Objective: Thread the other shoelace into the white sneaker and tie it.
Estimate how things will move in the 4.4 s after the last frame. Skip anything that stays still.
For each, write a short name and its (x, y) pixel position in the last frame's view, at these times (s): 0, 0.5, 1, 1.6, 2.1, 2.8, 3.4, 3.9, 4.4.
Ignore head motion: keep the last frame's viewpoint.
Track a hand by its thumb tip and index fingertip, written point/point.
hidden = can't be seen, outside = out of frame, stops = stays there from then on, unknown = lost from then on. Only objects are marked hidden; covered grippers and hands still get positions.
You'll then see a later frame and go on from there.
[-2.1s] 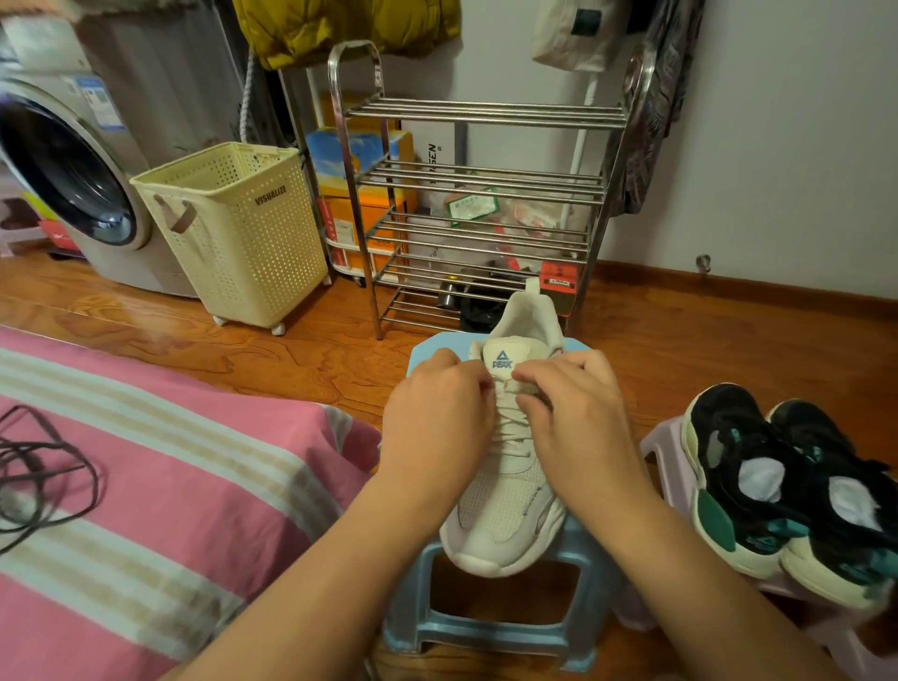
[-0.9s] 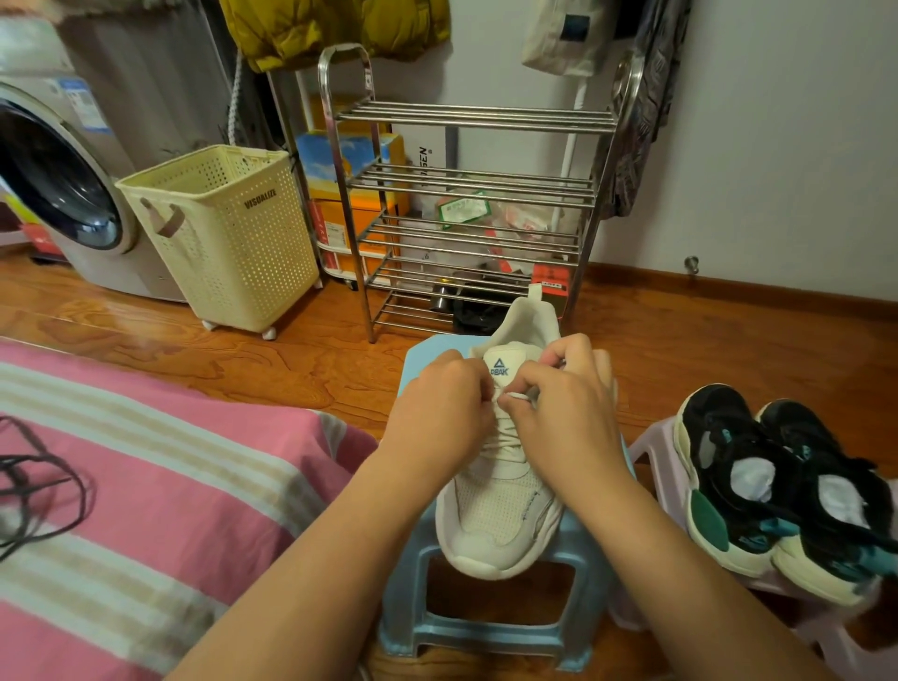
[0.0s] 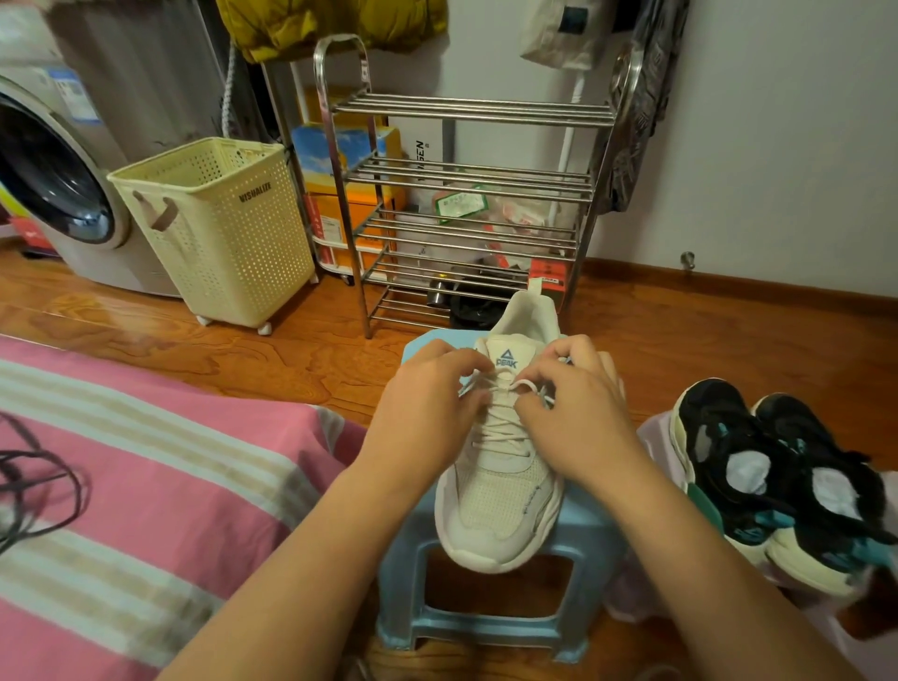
white sneaker: (502, 444) (504, 446) (484, 428) (473, 426) (468, 439) (477, 432) (485, 431) (482, 431) (478, 427)
white shoelace: (501, 407) (503, 414) (480, 393) (470, 391) (463, 399) (478, 395) (489, 389) (486, 386) (484, 395)
left hand: (486, 385)/(492, 364) (479, 383)/(484, 376) (276, 348)/(283, 335) (254, 300)/(259, 296) (436, 402)/(447, 396) (442, 363)/(455, 370) (383, 344)/(390, 342) (409, 337)/(427, 348) (355, 338)/(379, 345)
right hand: (520, 386)/(512, 386) (504, 371)/(492, 353) (530, 364)/(521, 364) (532, 394)/(533, 420) (478, 395)/(492, 390) (510, 369)/(500, 341) (533, 337)/(523, 340) (542, 334)/(530, 330) (669, 356)/(653, 373)

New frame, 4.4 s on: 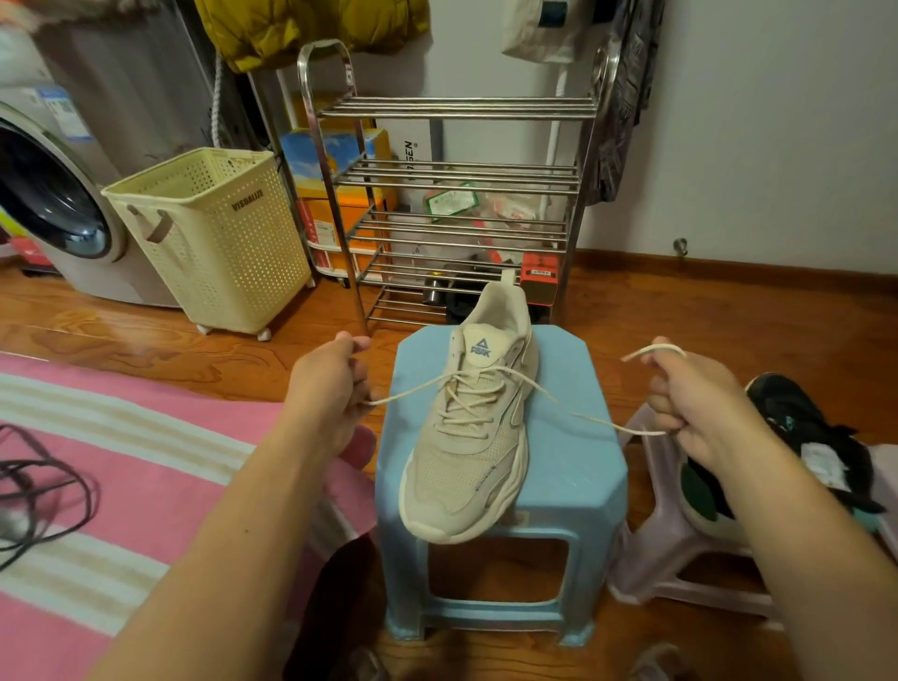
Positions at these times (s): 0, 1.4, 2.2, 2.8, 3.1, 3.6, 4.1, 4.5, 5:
white sneaker: (470, 418) (481, 431) (489, 438) (491, 440) (482, 432) (480, 437) (489, 440) stops
white shoelace: (474, 388) (497, 392) (504, 398) (492, 397) (478, 400) (477, 403) (485, 404) (488, 396) (496, 398)
left hand: (347, 338)/(371, 344) (499, 356)/(506, 346) (511, 362)/(516, 359) (484, 343)/(470, 328) (459, 366)/(463, 359) (471, 347)/(475, 345) (444, 336)/(454, 348) (271, 363)/(269, 342) (455, 319)/(467, 319)
right hand: (651, 341)/(638, 359) (526, 369)/(520, 376) (523, 361)/(521, 353) (504, 318)/(490, 312) (482, 348)/(477, 351) (480, 342)/(473, 351) (475, 348)/(474, 326) (532, 324)/(504, 323) (539, 317)/(508, 331)

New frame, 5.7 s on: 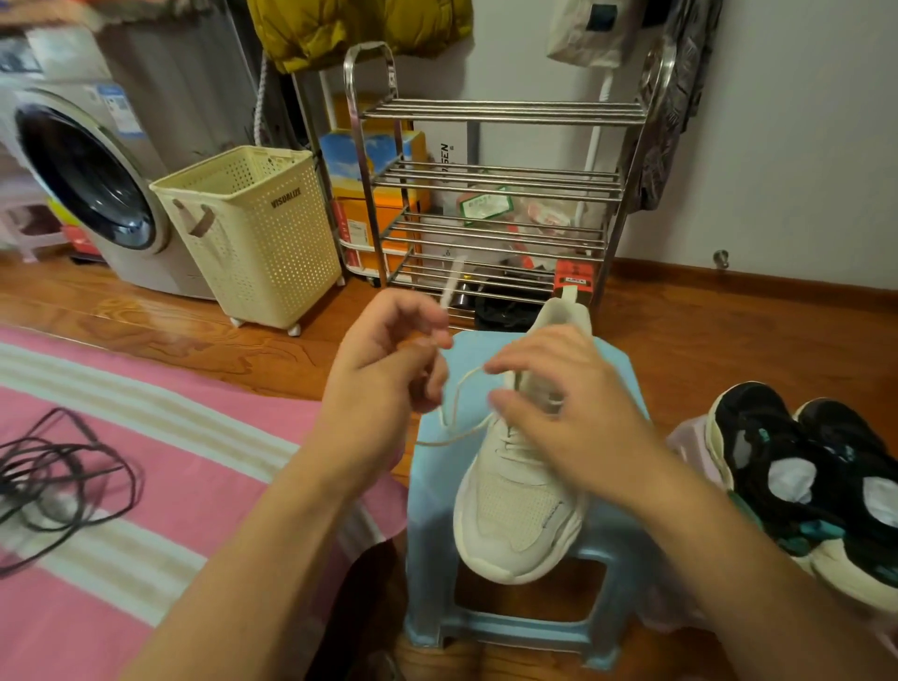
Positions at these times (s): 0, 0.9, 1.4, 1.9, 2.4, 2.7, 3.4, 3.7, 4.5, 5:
white sneaker: (522, 463) (522, 463) (522, 463) (527, 452) (523, 449) (527, 454) (534, 454) (534, 454) (531, 449) (533, 445)
white shoelace: (470, 410) (481, 424) (514, 425) (521, 418) (516, 417) (529, 416) (545, 413) (547, 416) (542, 416) (548, 400)
left hand: (429, 350)/(441, 330) (469, 386)/(469, 368) (524, 387)/(527, 362) (489, 369)/(496, 378) (503, 366)/(502, 374) (512, 374)/(519, 364) (537, 371)/(550, 367) (552, 374)/(556, 368) (552, 366)/(558, 365) (549, 353)/(557, 343)
right hand: (491, 386)/(487, 375) (492, 408)/(478, 418) (521, 369)/(515, 322) (532, 374)/(521, 372) (521, 373)/(511, 371) (564, 358)/(557, 355) (584, 380)/(583, 375) (578, 378)/(577, 367) (573, 375)/(569, 362) (712, 368)/(695, 359)

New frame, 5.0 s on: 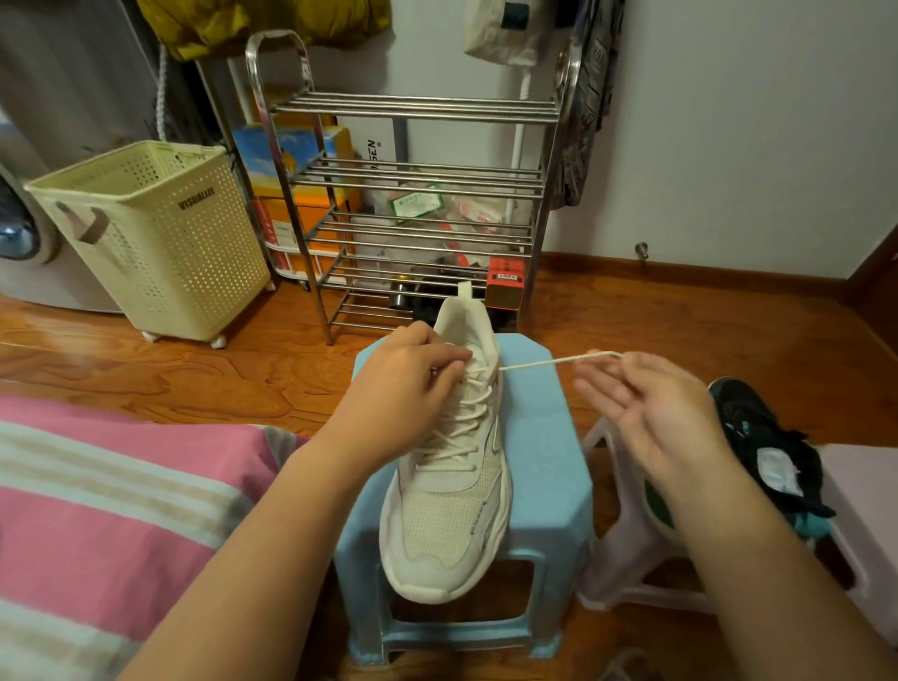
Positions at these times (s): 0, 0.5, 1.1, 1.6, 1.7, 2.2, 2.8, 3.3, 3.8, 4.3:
white sneaker: (452, 452) (449, 451) (477, 444) (478, 445) (478, 443) (484, 445) (449, 440) stops
white shoelace: (470, 402) (450, 411) (472, 407) (470, 406) (470, 404) (442, 413) stops
left hand: (462, 356)/(472, 344) (396, 370)/(438, 342) (428, 375)/(431, 346) (379, 359)/(402, 358) (378, 347)/(398, 354) (473, 375)/(426, 360) (424, 374)/(435, 327) (424, 384)/(423, 343) (433, 403)/(400, 339) (424, 390)/(405, 357)
right hand: (620, 360)/(605, 352) (486, 384)/(486, 373) (558, 348)/(566, 320) (504, 359)/(485, 336) (501, 360)/(487, 332) (506, 365)/(501, 380) (468, 340)/(450, 334) (435, 343)/(447, 350) (427, 417)/(470, 358) (469, 384)/(466, 369)

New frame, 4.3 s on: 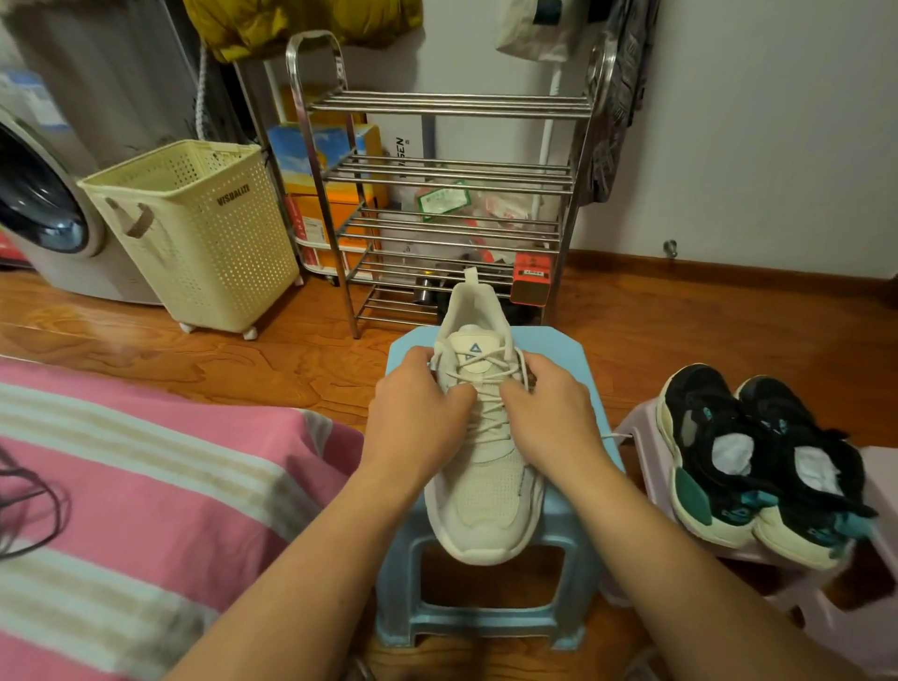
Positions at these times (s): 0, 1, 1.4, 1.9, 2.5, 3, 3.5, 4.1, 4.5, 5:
white shoelace: (484, 390) (484, 390) (484, 390) (481, 388) (459, 385) (485, 360) (476, 370) (469, 380) (476, 388) (489, 383)
left hand: (463, 377)/(443, 346) (470, 416)/(459, 383) (457, 398)/(448, 404) (363, 357)/(360, 379) (380, 319)/(402, 306) (487, 307)/(506, 344) (456, 332)/(462, 335) (349, 342)/(372, 370) (412, 354)/(431, 400) (450, 360)/(461, 389)
right hand: (506, 372)/(501, 359) (496, 416)/(510, 369) (501, 399)/(503, 392) (578, 361)/(572, 379) (550, 316)/(534, 319) (502, 303)/(517, 347) (478, 301)/(489, 363) (550, 315)/(537, 314) (544, 317)/(530, 299) (558, 312)/(540, 300)

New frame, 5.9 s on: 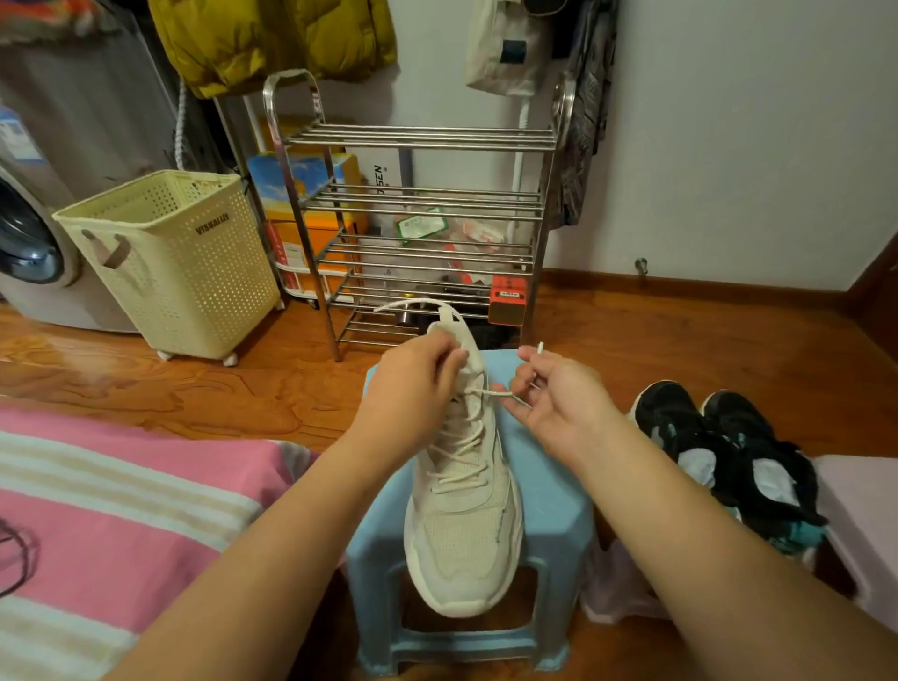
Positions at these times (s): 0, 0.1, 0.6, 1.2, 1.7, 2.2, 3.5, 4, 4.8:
white shoelace: (466, 410) (474, 405) (467, 409) (460, 421) (461, 408) (450, 408) (447, 408) (450, 423) (445, 417)
left hand: (461, 349)/(461, 369) (473, 356)/(468, 376) (468, 360)/(476, 393) (468, 401)/(479, 395) (452, 366)/(449, 360) (397, 356)/(418, 366) (429, 346)/(437, 385) (438, 396)/(437, 387) (412, 398)/(394, 432)
right hand: (525, 356)/(515, 350) (540, 332)/(524, 325) (474, 358)/(469, 352) (469, 398)/(457, 374) (468, 365)/(449, 346) (479, 355)/(477, 356) (479, 341)/(467, 334) (445, 383)/(436, 386) (478, 364)/(482, 367)

